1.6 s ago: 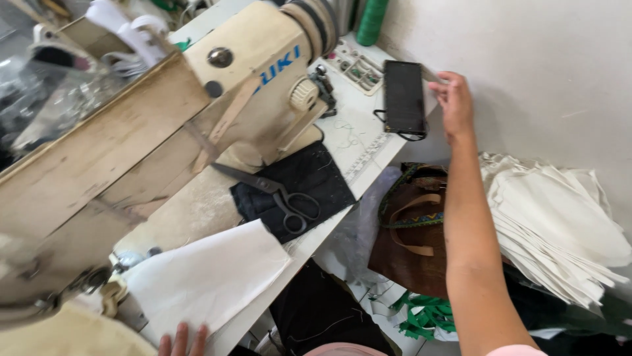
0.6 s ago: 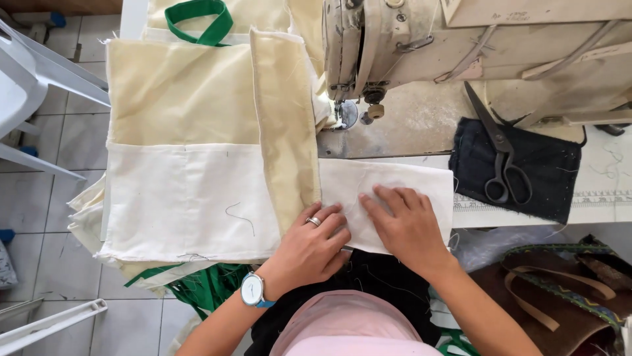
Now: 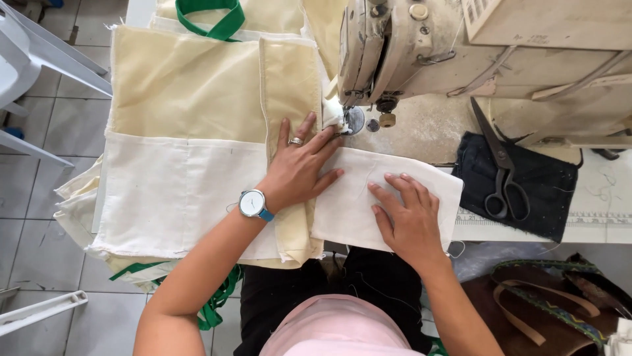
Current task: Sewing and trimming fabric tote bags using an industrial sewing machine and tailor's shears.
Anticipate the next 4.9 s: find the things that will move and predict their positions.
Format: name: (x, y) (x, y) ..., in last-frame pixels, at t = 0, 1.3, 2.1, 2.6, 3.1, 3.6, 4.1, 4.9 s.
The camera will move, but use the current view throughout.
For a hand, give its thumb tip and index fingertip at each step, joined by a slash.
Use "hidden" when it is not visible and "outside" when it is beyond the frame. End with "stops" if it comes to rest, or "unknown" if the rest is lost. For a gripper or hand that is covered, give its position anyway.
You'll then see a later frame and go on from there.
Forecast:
folded white fabric piece: (387, 201) (387, 192) (386, 191) (381, 194) (383, 189) (341, 182) (345, 159) (341, 194)
cream tote bag with white pocket and side gusset: (207, 146) (208, 131) (209, 130) (207, 131) (198, 132) (216, 144) (225, 146) (221, 150)
left hand: (343, 171)/(342, 140) (321, 104)/(313, 89) (331, 84)/(324, 80) (308, 93)/(304, 76) (284, 233)/(285, 207) (310, 249)/(313, 220) (324, 244)/(326, 222) (312, 261)/(327, 222)
right hand: (375, 206)/(370, 186) (369, 200)/(369, 177) (368, 199)/(370, 175) (345, 223)/(345, 182) (347, 211)/(359, 167) (289, 219)/(293, 180) (310, 226)/(323, 178) (328, 166)/(326, 153)

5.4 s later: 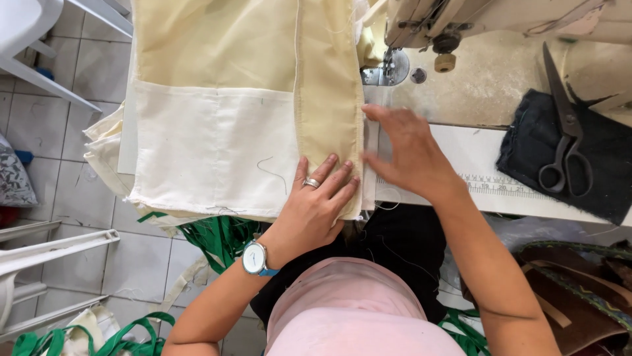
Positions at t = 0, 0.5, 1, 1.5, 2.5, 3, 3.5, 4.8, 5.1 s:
folded white fabric piece: (371, 153) (372, 137) (372, 140) (371, 139) (373, 139) hidden hidden hidden hidden
cream tote bag with white pocket and side gusset: (247, 99) (252, 110) (253, 110) (251, 109) (252, 106) (258, 93) (259, 93) (262, 99) (266, 99)
left hand: (338, 218)/(358, 180) (351, 212)/(369, 185) (370, 229)/(369, 180) (360, 216)/(371, 177) (351, 143)/(370, 133) (366, 88)/(372, 92) (374, 103)/(372, 103) (370, 105)/(378, 111) (375, 97)/(393, 94)
right hand: (364, 156)/(365, 109) (353, 182)/(367, 107) (363, 191)/(365, 117) (373, 192)/(363, 116) (356, 184)/(366, 153) (356, 187)/(368, 155) (352, 198)/(371, 162) (356, 190)/(374, 170) (357, 190)/(372, 164)

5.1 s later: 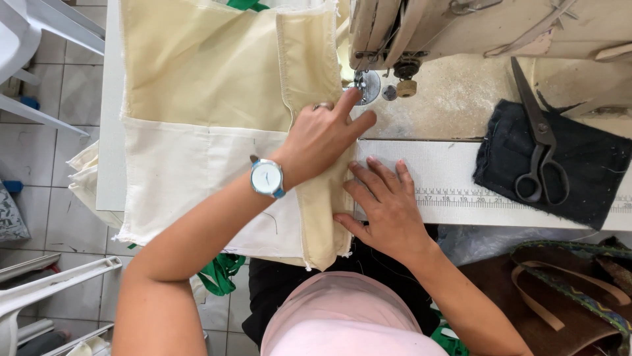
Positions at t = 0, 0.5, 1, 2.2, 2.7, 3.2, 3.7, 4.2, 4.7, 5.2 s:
cream tote bag with white pocket and side gusset: (235, 131) (231, 128) (236, 104) (241, 83) (242, 86) (244, 89) (245, 92) (242, 96) stops
left hand: (345, 121)/(362, 117) (349, 145)/(346, 128) (351, 120)/(349, 91) (355, 101)/(352, 67) (353, 105)/(347, 75) (356, 135)/(348, 123) (361, 225)/(359, 191) (352, 198)/(354, 194) (362, 201)/(355, 193) (360, 185)/(360, 183)
right hand: (334, 214)/(347, 187) (333, 208)/(343, 177) (342, 179)/(348, 147) unknown

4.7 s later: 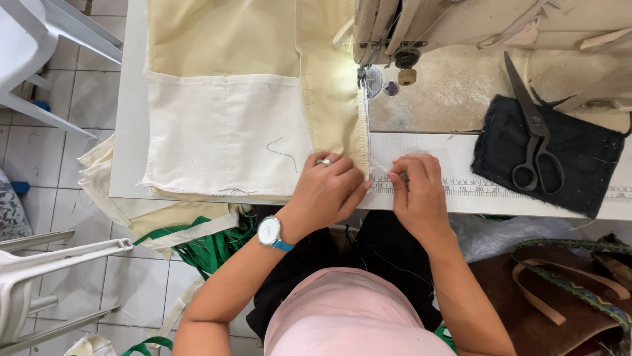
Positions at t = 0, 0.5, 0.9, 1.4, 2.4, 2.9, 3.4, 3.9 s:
black tailor's shears: (535, 131) (535, 131) (518, 114) (455, 171) (464, 180) (561, 151) (541, 148) (549, 154)
cream tote bag with white pocket and side gusset: (255, 85) (257, 87) (259, 84) (256, 85) (256, 84) (253, 88) (249, 76) (245, 47)
left hand: (368, 185)/(361, 178) (366, 170)/(367, 168) (365, 173)/(370, 170) (369, 174)/(372, 172) (375, 182)/(374, 182) (378, 217)/(363, 199) (351, 190)/(349, 180) (346, 157)/(349, 147)
right hand: (391, 170)/(394, 174) (467, 148)/(472, 132) (513, 114)/(517, 100) (403, 167)/(411, 164) (418, 170)/(417, 170) (529, 124)/(531, 111) (516, 132)/(533, 116) (631, 114)/outside

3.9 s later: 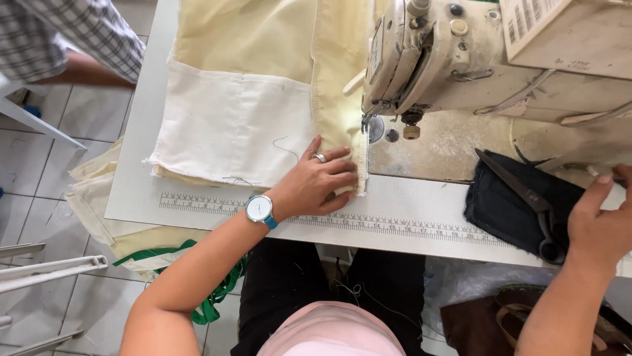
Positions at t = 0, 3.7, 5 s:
black tailor's shears: (536, 206) (536, 206) (437, 193)
cream tote bag with white pocket and side gusset: (265, 87) (204, 178) (206, 197)
left hand: (351, 195)/(353, 186) (306, 180)/(282, 175) (344, 212)/(324, 183)

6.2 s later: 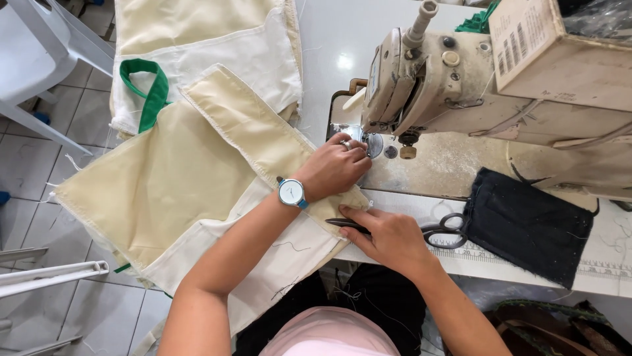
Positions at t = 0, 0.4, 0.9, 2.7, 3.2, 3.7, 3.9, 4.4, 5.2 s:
black tailor's shears: (400, 229) (403, 233) (396, 260) (349, 229) (349, 220) (349, 223) (353, 230) (347, 236) (265, 261)
cream tote bag with white pocket and side gusset: (212, 198) (211, 194) (222, 215) (240, 215) (232, 212) (228, 221) (318, 220) (293, 168) (217, 223)
cream tote bags with green handles: (207, 40) (207, 40) (207, 40) hidden hidden hidden (106, 355) (181, 309) (254, 316)
left hand: (366, 164)/(363, 166) (347, 139)/(338, 138) (303, 156)/(279, 137) unknown
right hand: (344, 229)/(340, 211) (344, 229)/(342, 211) (341, 248)/(340, 230) (293, 216)/(300, 185) (295, 215)/(300, 182) (295, 209)/(302, 178) (295, 208)/(307, 172) (309, 199)/(312, 169) (281, 199)/(283, 195)

